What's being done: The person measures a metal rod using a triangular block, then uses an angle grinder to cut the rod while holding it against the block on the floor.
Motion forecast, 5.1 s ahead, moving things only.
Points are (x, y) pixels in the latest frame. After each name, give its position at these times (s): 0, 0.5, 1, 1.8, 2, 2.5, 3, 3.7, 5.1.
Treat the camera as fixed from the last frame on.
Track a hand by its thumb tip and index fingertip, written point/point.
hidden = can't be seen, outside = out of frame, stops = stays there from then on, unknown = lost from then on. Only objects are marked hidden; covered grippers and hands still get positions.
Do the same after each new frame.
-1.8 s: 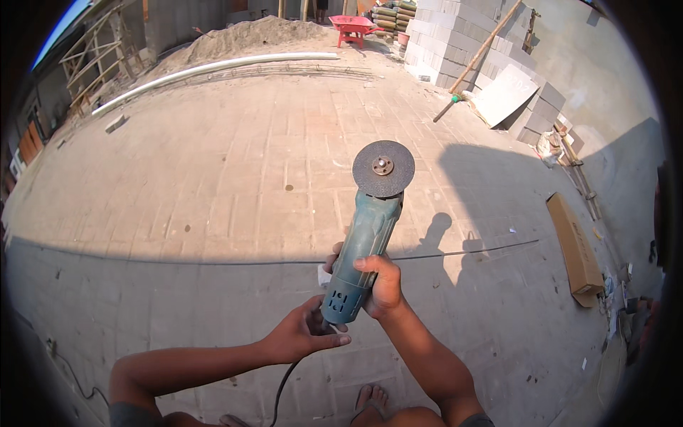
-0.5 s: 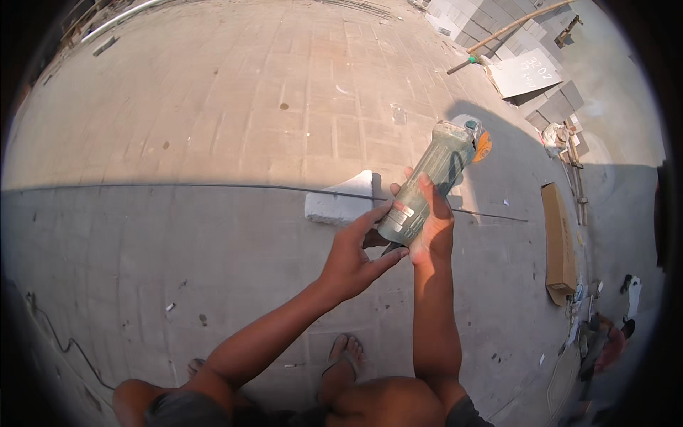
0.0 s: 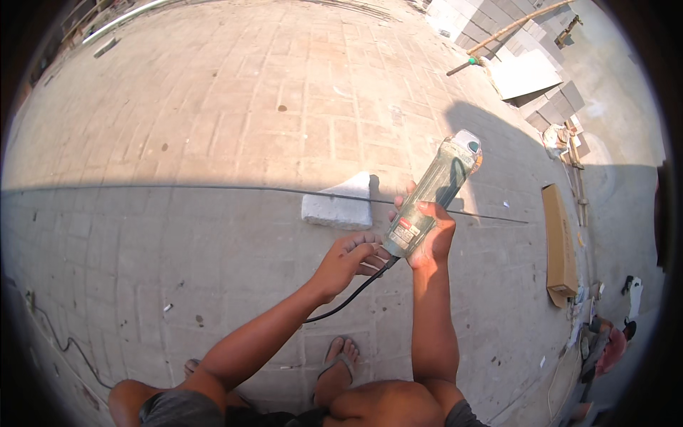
teal angle grinder: (435, 192) (434, 203) (425, 209) (350, 213) (354, 216) stops
long thin metal rod: (259, 188) (259, 188) (259, 188) (307, 192) stops
left hand: (381, 244)/(386, 240) (386, 252)/(395, 263) (378, 255)/(380, 277) (318, 195)/(313, 190) stops
right hand: (423, 199)/(413, 182) (416, 214)/(409, 206) (401, 224)/(405, 214) (337, 243)/(361, 229) stops

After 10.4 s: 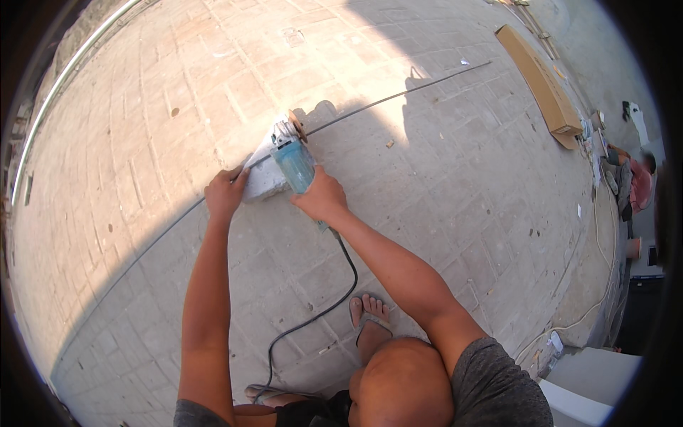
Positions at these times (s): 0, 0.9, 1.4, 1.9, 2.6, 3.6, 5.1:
teal angle grinder: (293, 163) (295, 164) (296, 164) (318, 148) (320, 135) (337, 122) (360, 116)
long thin metal rod: (229, 178) (230, 179) (231, 179) (223, 182) (195, 200) (170, 239) (219, 177)
left hand: (247, 170)/(241, 169) (247, 171)/(242, 169) (247, 171)/(241, 169) (244, 181)/(231, 168) (194, 206)/(192, 200) (159, 253)/(154, 247) (219, 177)/(217, 179)

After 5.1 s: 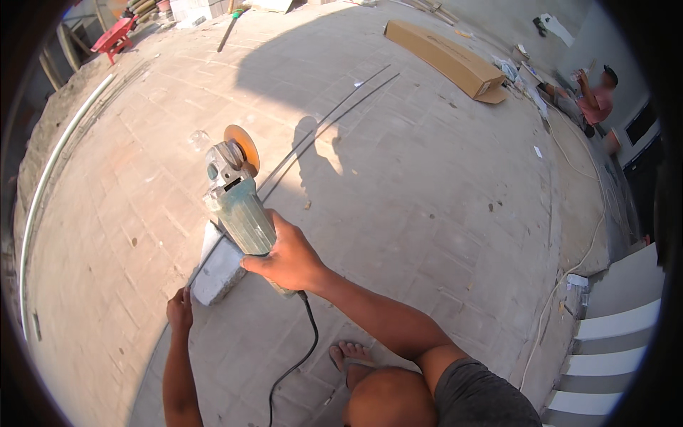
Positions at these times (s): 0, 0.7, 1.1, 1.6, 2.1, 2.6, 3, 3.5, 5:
teal angle grinder: (243, 213) (234, 222) (237, 221) (240, 225) (265, 231) (231, 258) (231, 256) (232, 256) hidden
long thin metal rod: (188, 286) (191, 274) (194, 273) (200, 268) (191, 275) stops
left hand: (187, 287)/(187, 288) (189, 273)/(191, 280) (194, 271)/(194, 279) (201, 264)/(198, 283) stops
right hand: (248, 258)/(256, 221) (241, 268)/(249, 231) (243, 265)/(252, 230) (245, 265)/(252, 229) (267, 266)/(277, 238) (243, 286)/(252, 256) stops

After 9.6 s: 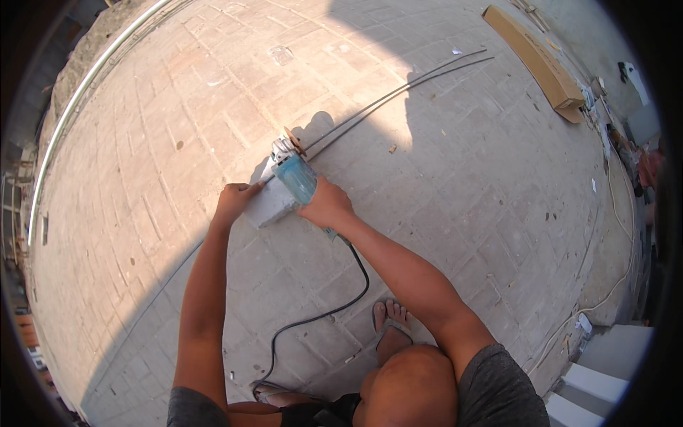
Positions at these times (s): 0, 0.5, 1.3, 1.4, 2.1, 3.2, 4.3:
teal angle grinder: (297, 179) (297, 179) (298, 180) (302, 178) (368, 155) (390, 138) (337, 149)
long thin metal rod: (245, 194) (246, 194) (245, 195) (244, 196) (179, 282) (228, 233) (229, 213)
left hand: (262, 182)/(254, 196) (262, 182)/(253, 197) (262, 182)/(254, 197) (261, 183)/(254, 198) (194, 270)/(190, 267) (246, 201)/(241, 189) (241, 208)/(236, 195)
right hand: (303, 211)/(321, 185) (302, 211)/(321, 185) (299, 212)/(319, 186) (302, 212)/(322, 186) (361, 179)/(367, 164) (370, 170)/(382, 150) (332, 192)/(352, 160)

